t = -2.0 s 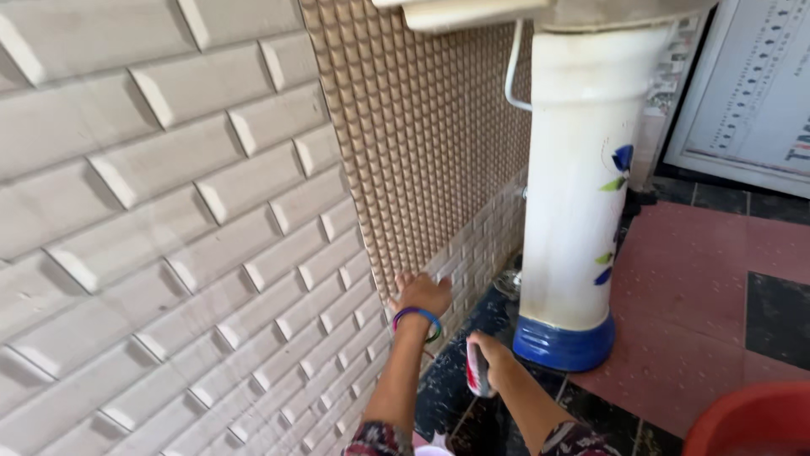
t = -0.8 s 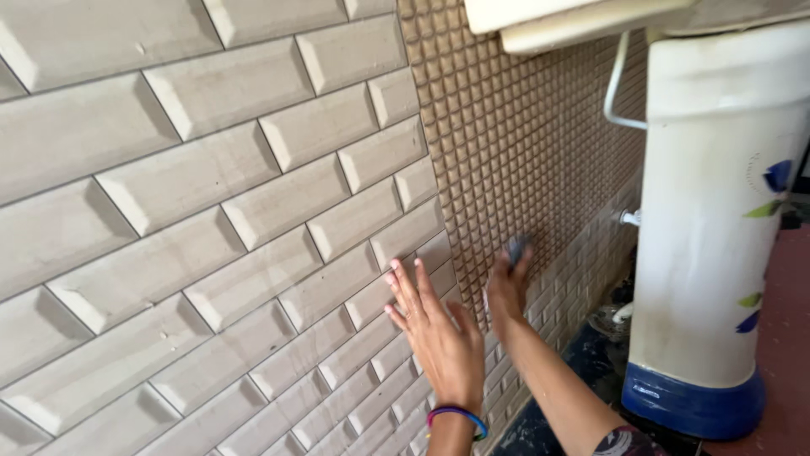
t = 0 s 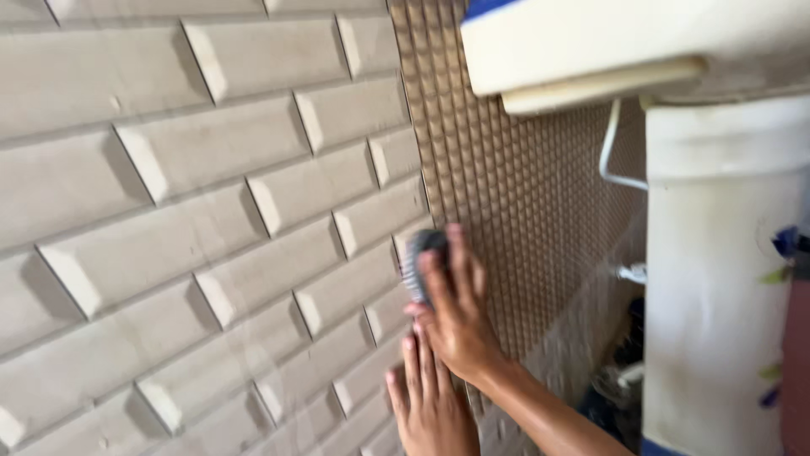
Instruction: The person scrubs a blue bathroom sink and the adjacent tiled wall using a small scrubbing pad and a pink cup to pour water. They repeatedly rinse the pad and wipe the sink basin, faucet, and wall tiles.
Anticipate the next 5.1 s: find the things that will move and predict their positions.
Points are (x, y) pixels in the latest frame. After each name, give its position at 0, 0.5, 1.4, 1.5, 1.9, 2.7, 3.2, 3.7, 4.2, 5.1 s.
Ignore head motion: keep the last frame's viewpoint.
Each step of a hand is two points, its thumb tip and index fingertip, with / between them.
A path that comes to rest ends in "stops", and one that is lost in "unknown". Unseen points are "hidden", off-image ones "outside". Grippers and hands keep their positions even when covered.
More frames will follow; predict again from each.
grey scrub brush with red and white bristles: (425, 266) (460, 195) (523, 295) (497, 315) (554, 287) outside (530, 375) (501, 317) (466, 372) (522, 394)
left hand: (450, 376)/(423, 321) (438, 347)/(425, 276) (476, 325)/(479, 268) (474, 333)/(479, 279) (481, 392)/(485, 340) (474, 453)/(492, 399) outside/(492, 399) outside outside outside
right hand: (417, 283)/(440, 235) (445, 217)/(473, 188) (507, 299)/(536, 282) (485, 327)/(520, 296) (541, 283)/(569, 279) outside/(512, 455) (518, 387)/(553, 368) (483, 345)/(516, 311) (450, 401)/(469, 351) (500, 388)/(518, 373)

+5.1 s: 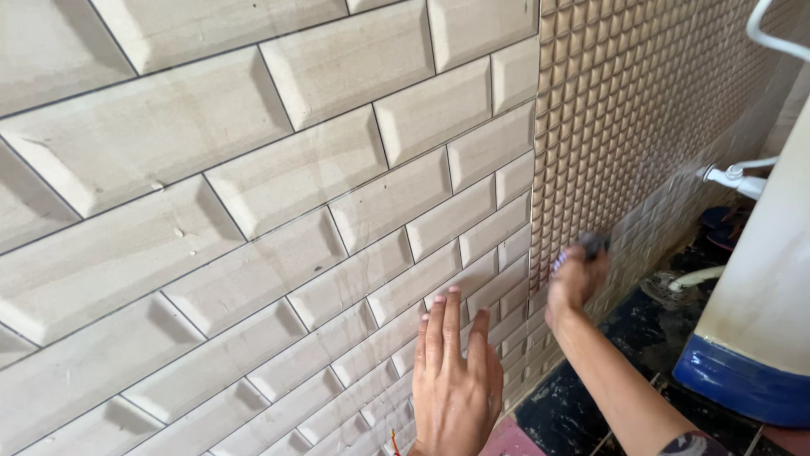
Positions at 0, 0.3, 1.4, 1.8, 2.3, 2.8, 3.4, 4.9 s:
grey scrub brush with red and white bristles: (583, 250) (496, 215) (471, 208) (547, 134) (491, 193) (455, 208) (484, 254) (578, 252)
left hand: (489, 350)/(478, 309) (484, 321)/(453, 274) (490, 331)/(461, 285) (498, 338)/(471, 291) (505, 313)/(457, 261) (493, 239)/(427, 184) (503, 248)/(454, 196) (470, 402)/(492, 351)
right hand: (563, 240)/(581, 231) (482, 247)/(507, 218) (460, 253)/(470, 221) (511, 176)/(557, 133) (488, 222)/(503, 192) (432, 232)/(439, 189) (469, 270)/(488, 231) (560, 250)/(581, 251)

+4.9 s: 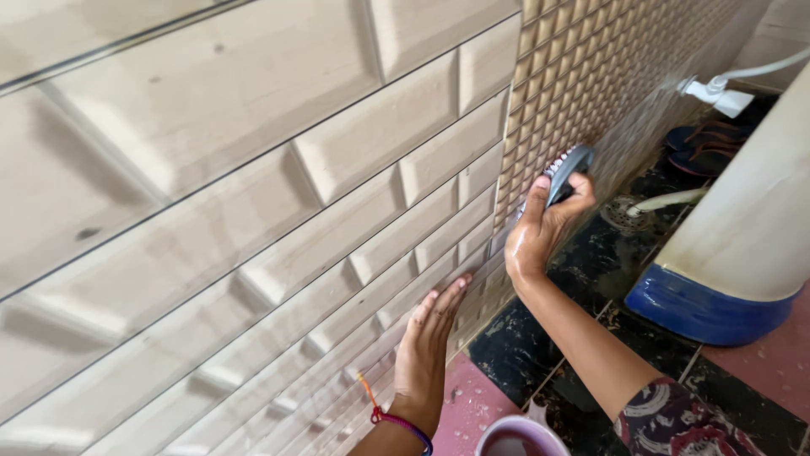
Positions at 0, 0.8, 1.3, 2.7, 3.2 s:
grey scrub brush with red and white bristles: (559, 176) (516, 287) (547, 312) (554, 291) (493, 297)
left hand: (441, 336)/(464, 286) (473, 383)/(456, 314) (523, 301)/(498, 299) (501, 297)/(515, 310) (441, 409)/(452, 405)
right hand: (540, 175)/(563, 175) (521, 260)/(517, 262) (556, 270)/(526, 277) (568, 277)/(561, 260) (507, 275)/(521, 278)

